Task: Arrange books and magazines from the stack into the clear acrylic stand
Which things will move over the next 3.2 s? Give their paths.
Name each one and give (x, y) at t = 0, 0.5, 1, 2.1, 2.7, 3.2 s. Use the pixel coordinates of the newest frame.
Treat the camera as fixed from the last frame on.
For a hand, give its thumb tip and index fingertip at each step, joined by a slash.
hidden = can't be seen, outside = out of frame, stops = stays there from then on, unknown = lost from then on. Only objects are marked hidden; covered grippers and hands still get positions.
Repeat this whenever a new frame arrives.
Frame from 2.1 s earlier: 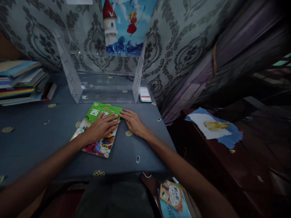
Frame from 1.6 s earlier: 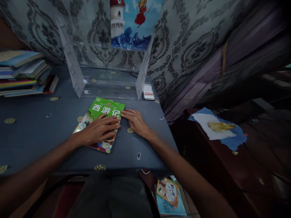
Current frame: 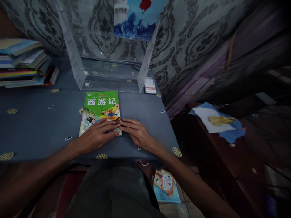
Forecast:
left hand: (113, 135)/(120, 133) (110, 136)/(119, 135) (107, 140)/(118, 135) (93, 117)/(96, 112) (86, 104)/(84, 100) (90, 104)/(89, 102)
right hand: (127, 131)/(117, 128) (128, 139)/(116, 136) (125, 141)/(113, 137) (107, 107)/(109, 98) (108, 104)/(111, 96) (110, 101)/(116, 92)

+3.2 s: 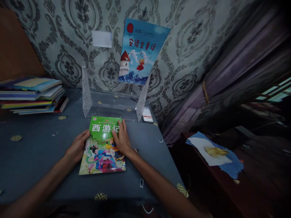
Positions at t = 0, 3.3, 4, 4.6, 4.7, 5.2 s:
green Journey to the West book: (104, 144) (121, 135) (121, 131) (127, 125) (129, 121) (125, 119)
left hand: (93, 132)/(92, 130) (108, 143)/(119, 140) (108, 140)/(113, 135) (113, 134)/(117, 131) (114, 130)/(117, 127) (113, 124)/(117, 120)
right hand: (112, 130)/(117, 121) (135, 142)/(131, 135) (135, 134)/(129, 133) (137, 129)/(134, 129) (138, 125)/(135, 124) (135, 122)/(133, 121)

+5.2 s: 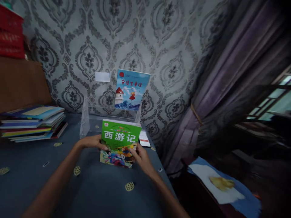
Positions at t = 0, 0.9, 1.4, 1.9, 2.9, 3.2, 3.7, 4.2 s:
green Journey to the West book: (119, 145) (118, 134) (124, 111) (129, 96) (128, 104) stops
left hand: (107, 151)/(112, 146) (110, 137)/(111, 131) (114, 116)/(111, 108) (117, 101)/(113, 91) (120, 106)/(118, 97) (119, 108)/(117, 100) (118, 106)/(115, 101) (118, 104)/(115, 97)
right hand: (129, 148)/(128, 147) (129, 134)/(128, 132) (135, 115)/(134, 111) (140, 100)/(141, 97) (139, 106)/(139, 104) stops

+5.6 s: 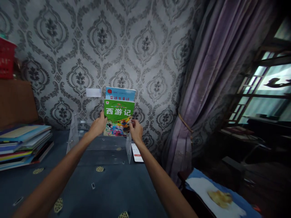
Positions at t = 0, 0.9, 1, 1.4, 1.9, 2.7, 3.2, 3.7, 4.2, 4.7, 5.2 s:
blue carp storybook: (22, 132) (22, 132) (22, 132) (22, 132) (22, 132) (22, 132) (22, 132) (16, 135) (16, 137) (13, 145) (2, 173)
left hand: (106, 118)/(104, 111) (106, 119)/(103, 112) (106, 119)/(103, 112) (106, 120)/(103, 113) (106, 121)/(102, 114) (81, 147)/(85, 139) (39, 148)/(41, 139) (30, 140)/(27, 134) (23, 147)/(23, 143) (1, 162)/(19, 145) outside/(4, 182)
right hand: (130, 122)/(129, 121) (130, 123)/(129, 121) (130, 123)/(129, 121) (130, 124)/(130, 123) (130, 127)/(129, 125) (98, 179)/(93, 177) (93, 189)/(90, 190) (92, 190)/(90, 191) (92, 190)/(90, 192) (92, 191)/(89, 193) (92, 191)/(88, 193)

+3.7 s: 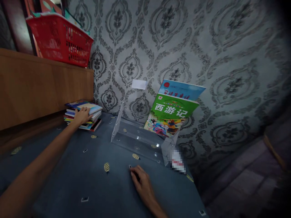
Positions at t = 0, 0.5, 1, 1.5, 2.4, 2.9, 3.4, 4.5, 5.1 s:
blue carp storybook: (84, 108) (85, 110) (83, 115) (78, 130) (86, 161) (89, 165) (125, 191) stops
left hand: (92, 114)/(90, 110) (89, 118)/(89, 115) (80, 123)/(87, 115) (66, 147)/(79, 136) (80, 185)/(90, 169) (83, 157)/(83, 149) (111, 172)/(110, 170) (112, 157)/(115, 158) (112, 159)/(115, 158)
right hand: (131, 172)/(128, 171) (131, 171)/(128, 172) (131, 172)/(127, 172) (131, 172)/(127, 172) (130, 172)/(126, 171) (132, 169)/(129, 167) (134, 171)/(131, 172) (108, 177)/(107, 169) (143, 188)/(139, 177)

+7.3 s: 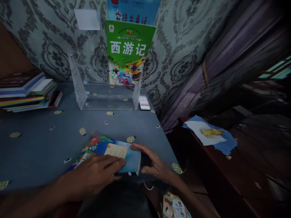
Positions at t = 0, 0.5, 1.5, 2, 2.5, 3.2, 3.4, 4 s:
blue carp storybook: (106, 160) (109, 134) stops
left hand: (118, 178)/(131, 163) (86, 126)/(94, 117) (102, 122)/(102, 116) (101, 121)/(102, 115) (100, 121)/(101, 114) (120, 160)/(126, 153) (120, 157)/(125, 151) (117, 153)/(120, 148)
right hand: (138, 170)/(132, 146) (127, 143)/(124, 136) (116, 140)/(118, 140) (104, 126)/(101, 122) (112, 123)/(110, 117) (116, 121)/(114, 116) (116, 121)/(113, 116) (120, 134)/(115, 132)

